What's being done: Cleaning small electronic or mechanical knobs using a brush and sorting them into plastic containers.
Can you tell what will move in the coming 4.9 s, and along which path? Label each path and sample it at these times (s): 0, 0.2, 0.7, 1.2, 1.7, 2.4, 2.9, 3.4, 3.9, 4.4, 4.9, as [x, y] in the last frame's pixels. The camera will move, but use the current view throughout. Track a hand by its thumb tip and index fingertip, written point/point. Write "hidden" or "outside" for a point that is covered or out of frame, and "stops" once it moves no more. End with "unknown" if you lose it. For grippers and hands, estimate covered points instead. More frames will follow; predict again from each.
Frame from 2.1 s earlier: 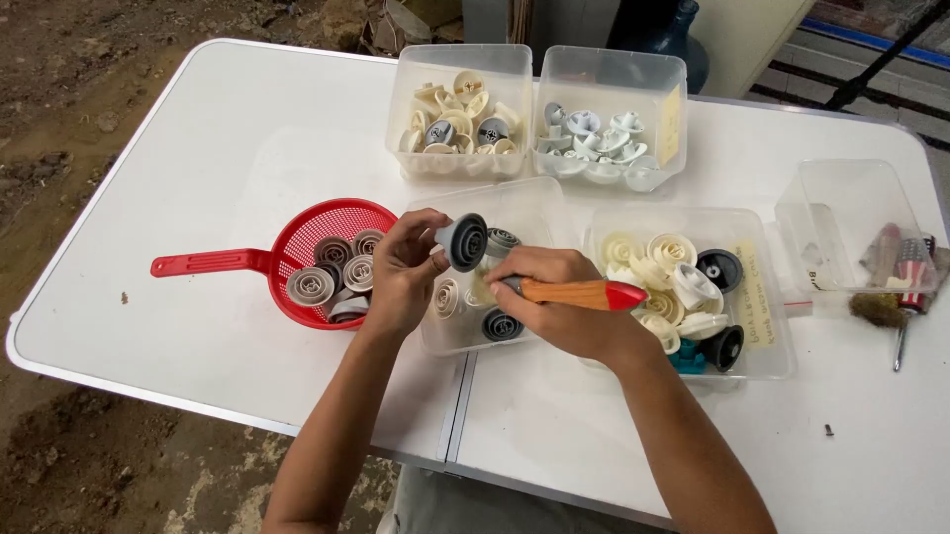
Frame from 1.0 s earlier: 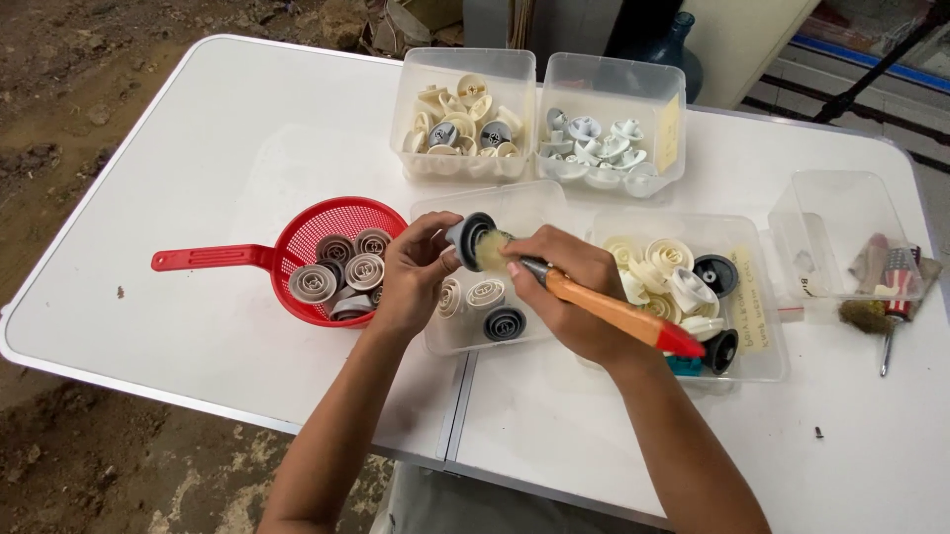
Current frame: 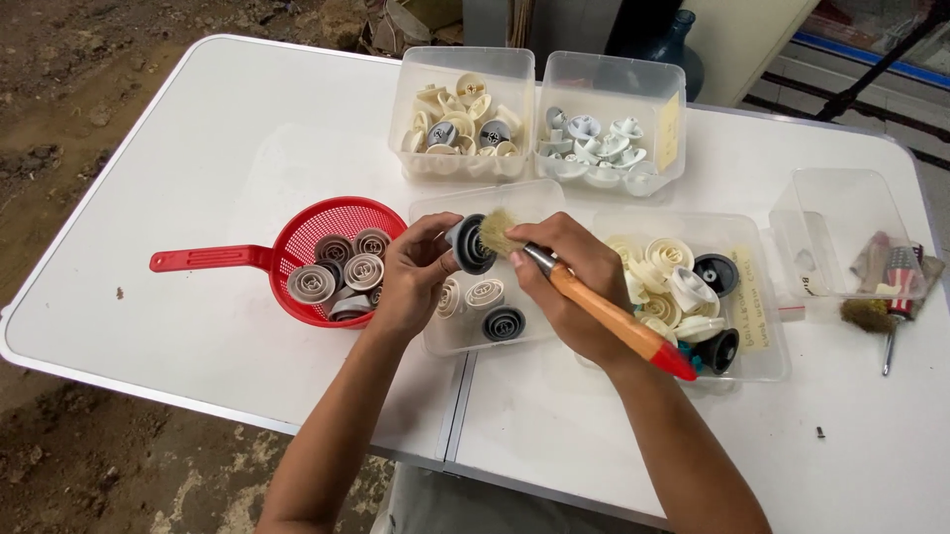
wooden paintbrush with red tip: [580, 294] [560, 301] [566, 300] [554, 304] [552, 312] [574, 300] [571, 300] [593, 297] [577, 304] [565, 305] [566, 304]
left hand: [464, 252]/[457, 216] [458, 249]/[451, 215] [459, 244]/[450, 207] [469, 245]/[465, 202] [487, 262]/[474, 221] [478, 261]/[471, 211] [475, 261]/[473, 213] [472, 251]/[475, 205] [472, 253]/[471, 201] [474, 254]/[472, 206] [489, 268]/[479, 202]
right hand: [515, 250]/[506, 237] [500, 276]/[490, 274] [500, 278]/[494, 272] [499, 263]/[492, 257] [506, 277]/[504, 281] [505, 262]/[496, 255] [507, 263]/[495, 254] [520, 261]/[506, 252] [503, 273]/[491, 266] [501, 269]/[489, 260] [511, 265]/[497, 258]

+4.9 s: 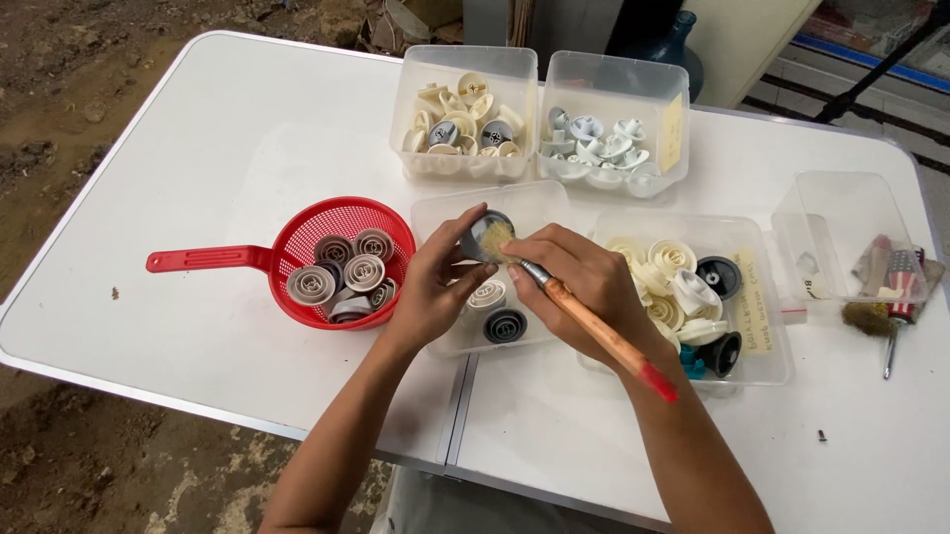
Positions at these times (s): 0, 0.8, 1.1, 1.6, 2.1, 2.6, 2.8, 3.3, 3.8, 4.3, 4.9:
wooden paintbrush with red tip: [572, 307] [555, 312] [564, 311] [569, 317] [559, 316] [558, 308] [589, 301] [591, 297] [588, 290] [599, 289] [557, 301]
dark gray round knob: [485, 236] [481, 250] [485, 253] [485, 259] [486, 261] [481, 261] [483, 259] [483, 260] [472, 265] [470, 256] [476, 260]
left hand: [492, 268]/[482, 202] [491, 277]/[485, 215] [498, 279]/[491, 218] [495, 284]/[495, 218] [493, 298]/[496, 218] [494, 289]/[490, 212] [491, 291]/[488, 210] [503, 286]/[481, 205] [511, 298]/[492, 239] [503, 288]/[480, 218] [502, 285]/[489, 222]
right hand: [516, 266]/[502, 259] [508, 284]/[506, 287] [500, 275]/[487, 264] [511, 281]/[499, 274] [509, 293]/[504, 296] [505, 281]/[495, 275] [524, 279]/[512, 272] [521, 271]/[508, 263] [524, 282]/[509, 278] [526, 263]/[511, 253] [509, 271]/[496, 265]

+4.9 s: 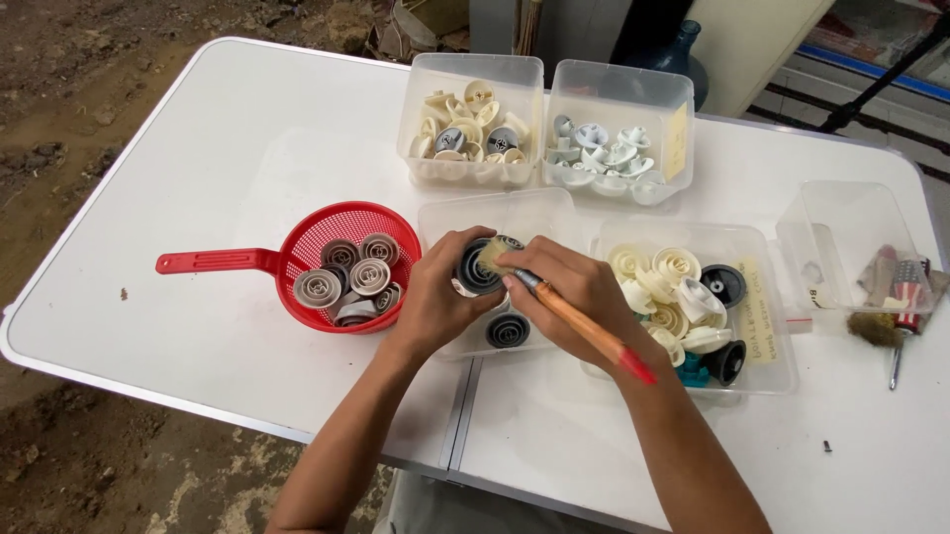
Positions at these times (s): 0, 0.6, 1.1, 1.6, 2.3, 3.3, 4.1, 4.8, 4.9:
wooden paintbrush with red tip: [560, 307] [550, 314] [543, 323] [581, 289] [560, 313] [564, 299] [575, 299] [595, 291] [600, 290]
left hand: [505, 290]/[493, 228] [503, 293]/[492, 236] [503, 291]/[489, 234] [500, 293]/[502, 229] [494, 290]/[495, 213] [468, 286]/[494, 217] [493, 285]/[484, 215] [491, 309]/[505, 234] [488, 302]/[498, 225]
right hand: [512, 277]/[499, 270] [504, 300]/[498, 297] [508, 305]/[505, 304] [520, 260]/[508, 255] [503, 286]/[495, 283] [500, 264]/[494, 253] [519, 301]/[509, 299] [537, 274]/[530, 271] [533, 257]/[525, 250]

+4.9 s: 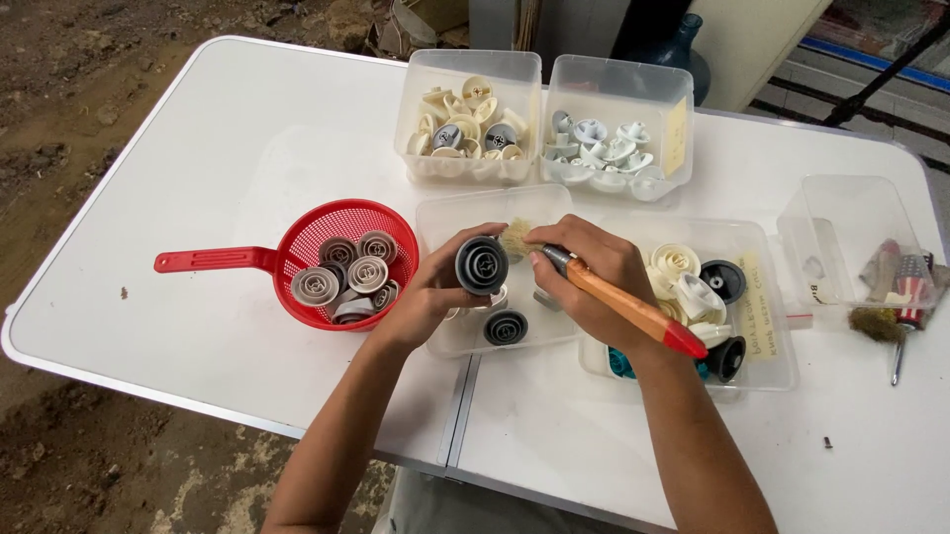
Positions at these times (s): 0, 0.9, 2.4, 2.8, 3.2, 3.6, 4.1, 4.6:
wooden paintbrush with red tip: [598, 286] [624, 281] [621, 268] [604, 277] [573, 289] [578, 290] [587, 291] [564, 299]
dark gray round knob: [481, 266] [485, 245] [503, 271] [511, 290] stops
white and gray round knob: [367, 273] [367, 273] [367, 273] [371, 273] [375, 273] [370, 220] [483, 247] [475, 241]
left hand: [487, 299]/[496, 222] [496, 279]/[483, 222] [505, 297]/[510, 247] [400, 252]/[422, 233] [394, 296]/[387, 258] [402, 237]/[370, 190] [499, 272]/[484, 211] [484, 264]/[475, 211]
right hand: [531, 253]/[524, 246] [543, 251]/[533, 237] [557, 233]/[547, 225] [540, 245]/[533, 237] [516, 266]/[507, 260] [520, 266]/[507, 259] [526, 253]/[519, 230] [513, 275]/[502, 271]

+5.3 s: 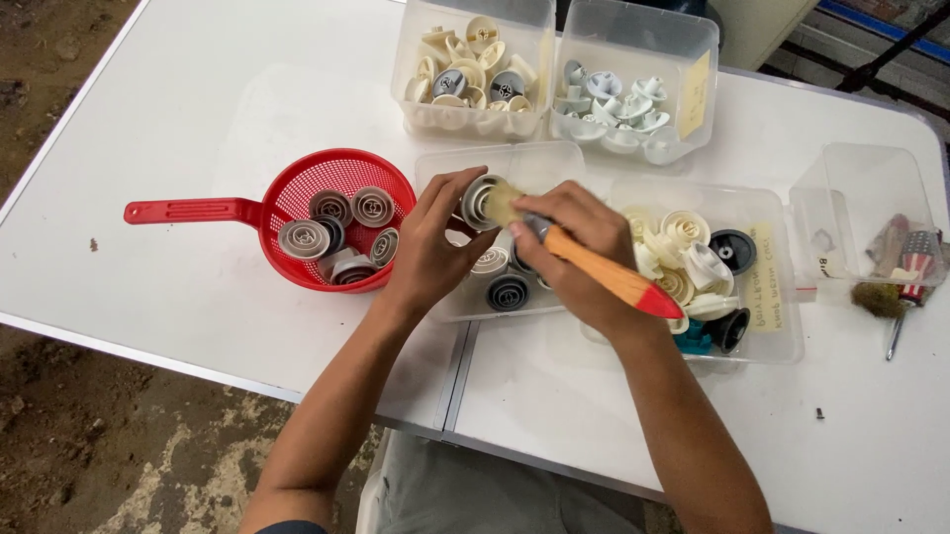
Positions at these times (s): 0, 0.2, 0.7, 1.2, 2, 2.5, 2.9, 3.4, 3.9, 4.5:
wooden paintbrush with red tip: [576, 254] [549, 273] [550, 271] [527, 276] [546, 268] [547, 272] [559, 274] [564, 270] [578, 270] [579, 260]
right hand: [514, 220]/[514, 206] [500, 243]/[492, 243] [501, 252]/[501, 239] [496, 262]/[479, 242] [515, 243]/[497, 225] [516, 245]/[502, 232] [519, 253]/[500, 236] [524, 247]/[505, 231] [532, 244]/[519, 225] [535, 234]/[521, 215]

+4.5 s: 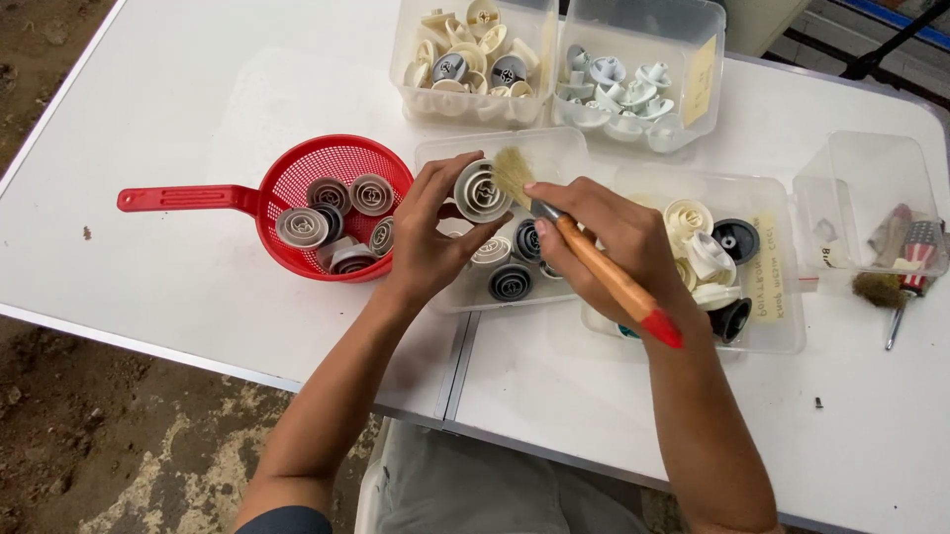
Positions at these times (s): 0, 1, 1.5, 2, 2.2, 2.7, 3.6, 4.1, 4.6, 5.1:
wooden paintbrush with red tip: [585, 248] [600, 240] [619, 240] [644, 235] [601, 251] [584, 259] [561, 266] [573, 265] stops
white and gray round knob: [482, 191] [483, 191] [503, 198] [502, 189] [493, 184] [491, 176] [484, 178] [480, 188] stops
left hand: [507, 214]/[478, 150] [505, 210]/[477, 155] [515, 233]/[502, 160] [491, 213]/[490, 162] [481, 207]/[485, 171] [469, 191]/[481, 143] [459, 184]/[478, 139] [449, 190]/[474, 146] [459, 200]/[483, 155] [456, 199]/[479, 152]
right hand: [540, 222]/[526, 201] [549, 211]/[533, 186] [566, 232]/[545, 221] [587, 214]/[571, 195] [551, 223]/[532, 200] [535, 234]/[512, 220] [524, 241]/[504, 227] [530, 230]/[524, 220] [532, 226]/[520, 206] [525, 224]/[512, 205]

